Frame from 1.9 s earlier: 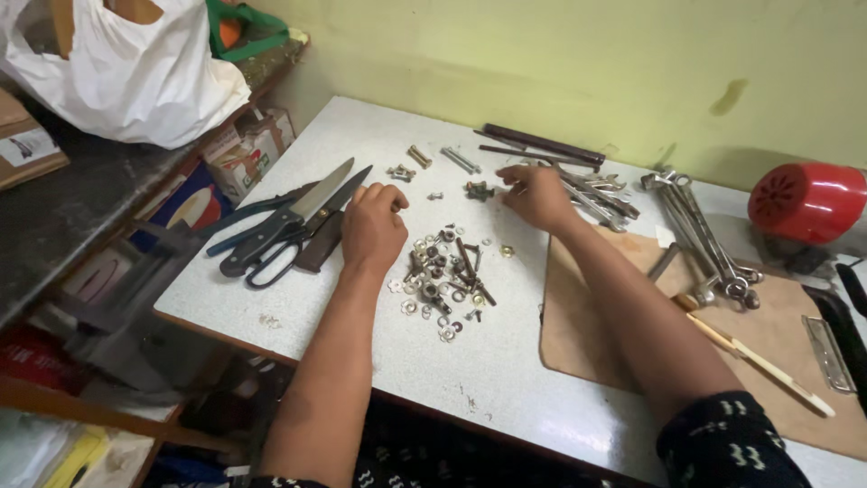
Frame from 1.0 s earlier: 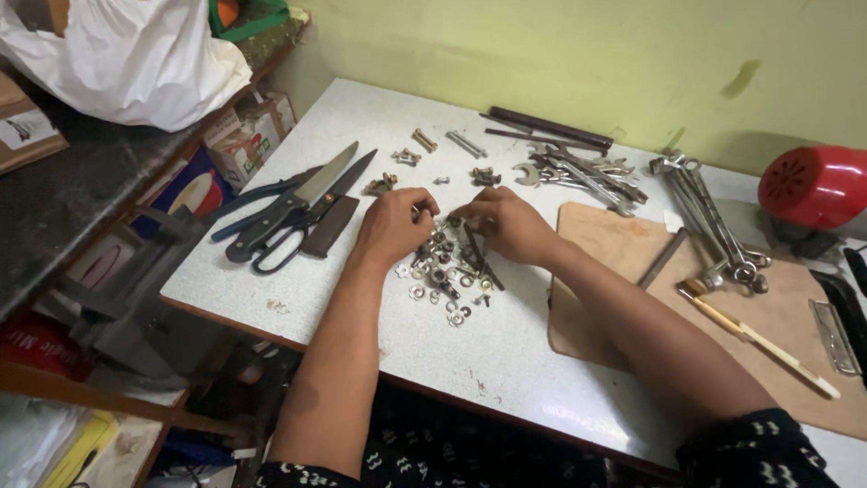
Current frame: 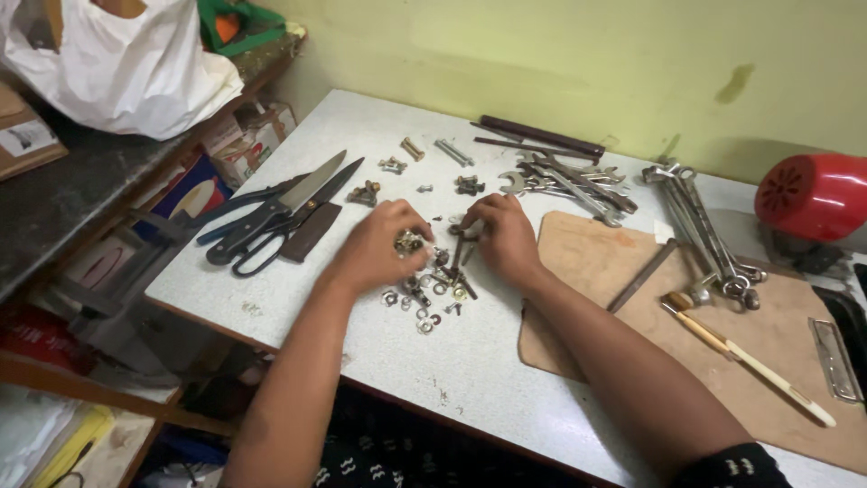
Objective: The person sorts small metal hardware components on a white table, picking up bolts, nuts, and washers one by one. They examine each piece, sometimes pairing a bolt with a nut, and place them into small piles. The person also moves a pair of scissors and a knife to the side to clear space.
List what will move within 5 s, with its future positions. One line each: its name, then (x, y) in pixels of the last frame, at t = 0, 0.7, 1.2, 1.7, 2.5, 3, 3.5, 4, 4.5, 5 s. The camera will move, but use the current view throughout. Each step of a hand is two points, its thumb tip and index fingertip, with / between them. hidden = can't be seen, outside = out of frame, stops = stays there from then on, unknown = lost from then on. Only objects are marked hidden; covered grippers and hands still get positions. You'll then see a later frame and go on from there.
left hand: (426, 258)/(426, 244) (452, 252)/(450, 242) (448, 243)/(441, 236) (436, 258)/(440, 253) (398, 297)/(407, 272) (368, 242)/(350, 249) (374, 244)/(369, 230) (382, 235)/(394, 228) (382, 227)/(391, 217) (368, 222)/(371, 211)
right hand: (489, 233)/(466, 227) (477, 222)/(464, 213) (464, 211)/(462, 204) (479, 202)/(479, 201) (450, 257)/(444, 247) (449, 237)/(448, 233) (448, 235)/(461, 237) (449, 235)/(461, 238) (452, 224)/(461, 229) (465, 203)/(474, 215)

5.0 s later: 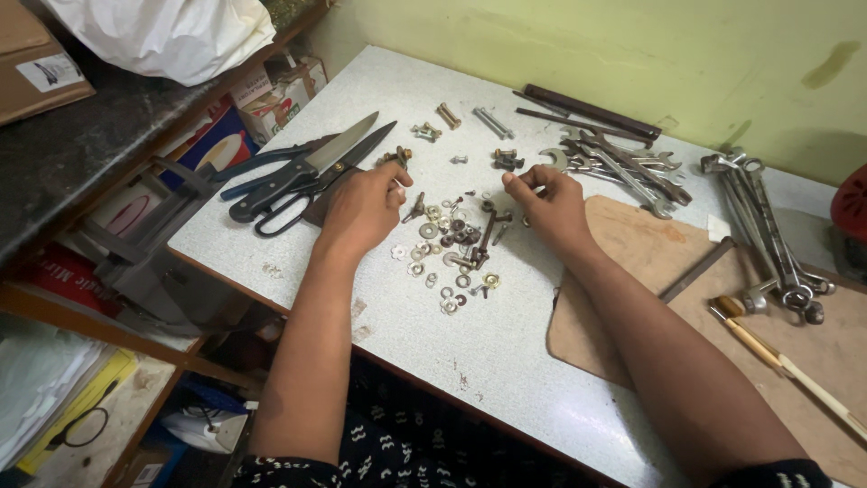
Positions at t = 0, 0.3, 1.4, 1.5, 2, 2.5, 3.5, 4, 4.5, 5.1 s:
long rusty bolt: (488, 232) (488, 232) (496, 250) (492, 251) (491, 263) stops
left hand: (401, 192)/(405, 180) (445, 213)/(437, 185) (485, 201)/(492, 189) (485, 207)/(483, 195) (457, 216)/(471, 206) (485, 208)/(495, 195) (476, 194)/(472, 188) (464, 238)/(470, 216) (472, 238)/(488, 227) (482, 242)/(485, 235)
right hand: (507, 180)/(515, 193) (496, 200)/(504, 193) (523, 215)/(507, 209) (520, 222)/(504, 219) (496, 223)/(489, 213) (532, 182)/(534, 179) (532, 194)/(535, 185) (519, 218)/(504, 213) (525, 212)/(514, 216) (537, 196)/(525, 200)

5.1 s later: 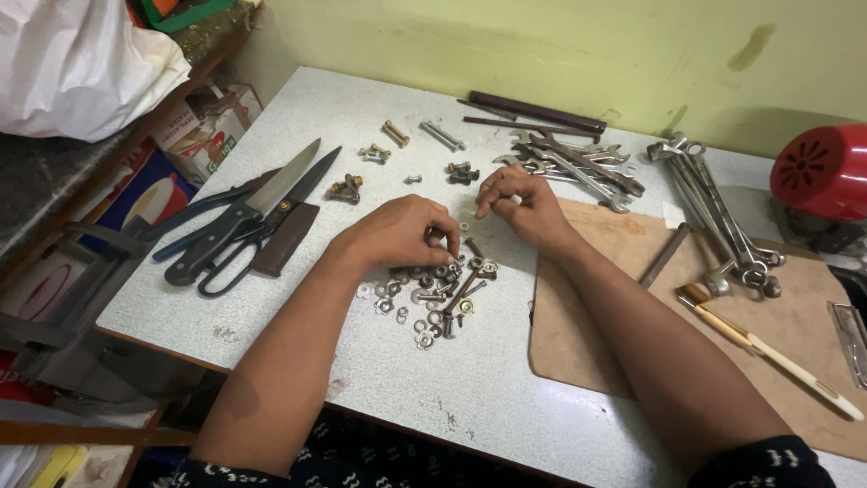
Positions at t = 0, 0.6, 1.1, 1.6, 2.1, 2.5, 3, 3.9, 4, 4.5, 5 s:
left hand: (446, 267)/(448, 258) (460, 209)/(456, 200) (437, 303)/(456, 266) (416, 272)/(427, 244) (394, 259)/(411, 236) (377, 253)/(395, 227) (397, 241)/(399, 218) (412, 219)/(415, 211) (411, 218)/(416, 210) (414, 223)/(412, 208) (409, 208)/(420, 192)
right hand: (494, 209)/(483, 215) (479, 211)/(478, 202) (482, 220)/(480, 211) (475, 209)/(486, 207) (451, 275)/(458, 269) (454, 280)/(440, 268) (429, 275)/(437, 262) (447, 222)/(452, 216) (443, 216)/(450, 210) (435, 209)/(439, 200) (502, 205)/(491, 194)

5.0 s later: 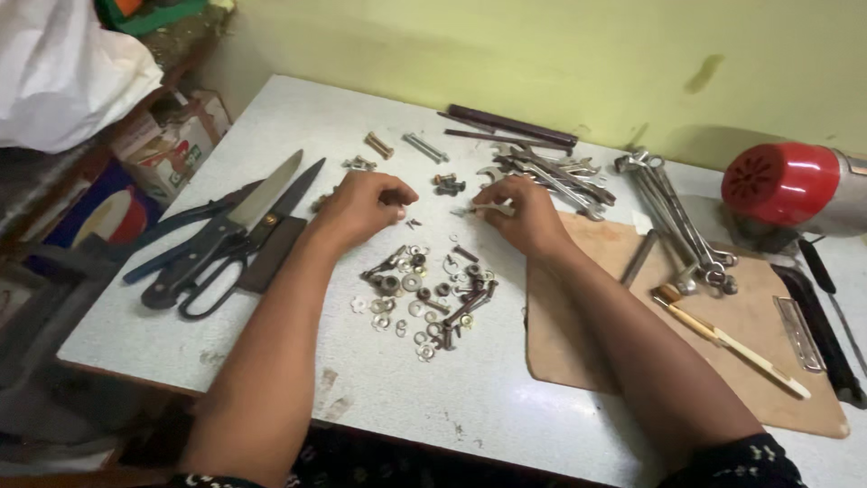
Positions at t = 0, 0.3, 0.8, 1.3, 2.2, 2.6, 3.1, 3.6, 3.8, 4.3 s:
large steel nut: (389, 285) (389, 285) (389, 285) (389, 285) (393, 230) (342, 245) (343, 253) (343, 253) hidden hidden
left hand: (402, 214)/(413, 198) (413, 228)/(428, 211) (408, 224)/(416, 214) (411, 222)/(413, 206) (412, 227)/(412, 213) (350, 246)/(353, 240) (378, 251)/(379, 228) (340, 246)/(337, 236) (349, 249)/(330, 238) (413, 260)/(425, 250)
right hand: (490, 211)/(480, 200) (479, 225)/(452, 211) (480, 219)/(465, 214) (478, 218)/(466, 214) (412, 256)/(412, 233) (407, 271)/(388, 256) (417, 248)/(406, 242) (425, 236)/(422, 231) (445, 229)/(443, 223) (462, 225)/(459, 216)

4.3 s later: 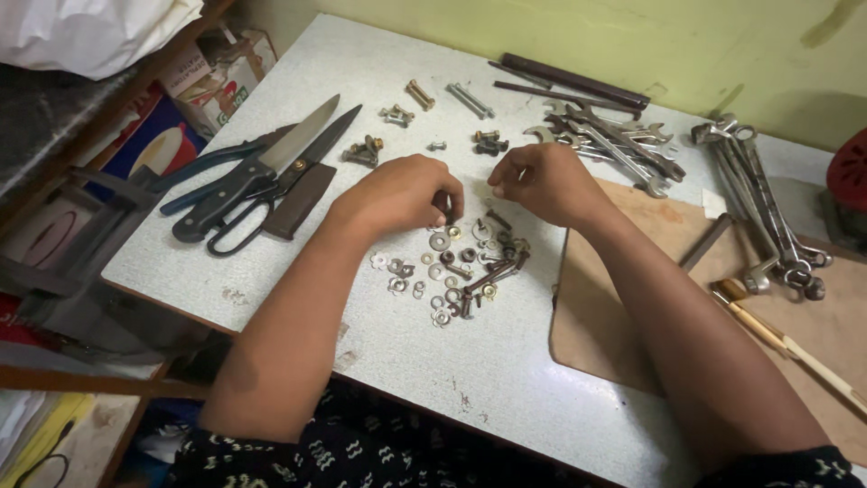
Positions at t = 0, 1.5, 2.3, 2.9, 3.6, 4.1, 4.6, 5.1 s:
dark hex nut: hidden (441, 184) (410, 209) stops
steel bolt with nut: hidden hidden hidden (475, 253) (464, 162) (386, 144) hidden hidden
left hand: (439, 226)/(453, 217) (441, 184)/(458, 175) (406, 213)/(415, 199) (457, 268)/(480, 254) (456, 160)/(469, 154) (401, 165)/(400, 152) (432, 201)/(431, 177) (392, 165)/(403, 160)
right hand: (499, 192)/(496, 183) (448, 203)/(451, 187) (523, 230)/(494, 230) (513, 209)/(502, 198) (469, 176)/(478, 150) (497, 236)/(501, 236) (538, 250)/(538, 239) (566, 263)/(566, 250)

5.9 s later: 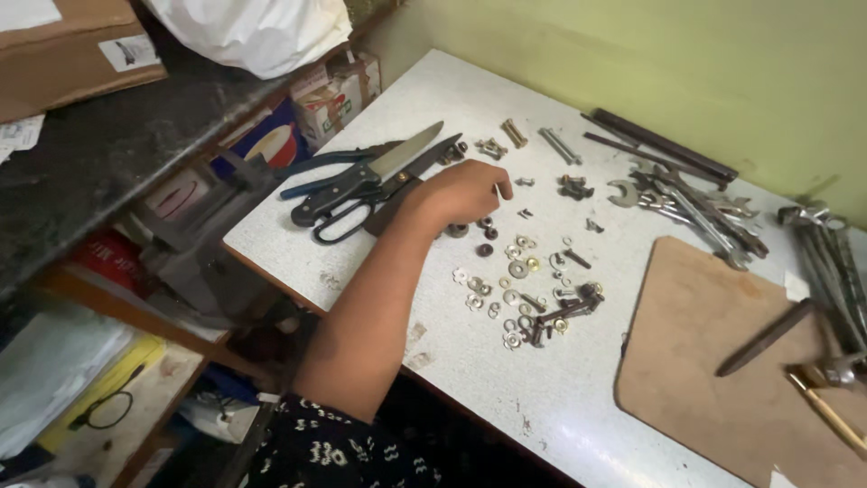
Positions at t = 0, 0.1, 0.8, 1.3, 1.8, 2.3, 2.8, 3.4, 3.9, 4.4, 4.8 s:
small thin screw: hidden hidden hidden hidden hidden hidden (611, 255) (614, 243) (601, 235) (594, 248) (596, 252)
left hand: (482, 201)/(505, 198) (480, 198)/(505, 193) (550, 229)/(560, 217) (583, 297)/(597, 280) (547, 204)/(550, 192) (405, 239)/(402, 221) (591, 242)/(597, 220) (615, 247)/(615, 233) (594, 236)/(594, 227) (495, 232)/(510, 221) (521, 253)/(537, 245)
right hand: (622, 291)/(621, 278) (612, 283)/(611, 271) (622, 271)/(599, 258) (612, 278)/(604, 253) (611, 317)/(598, 296) (587, 320)/(587, 299) (616, 262)/(617, 252) (616, 247)/(618, 234) (609, 242)/(610, 232) (600, 252)/(606, 247) (601, 261)/(610, 253)

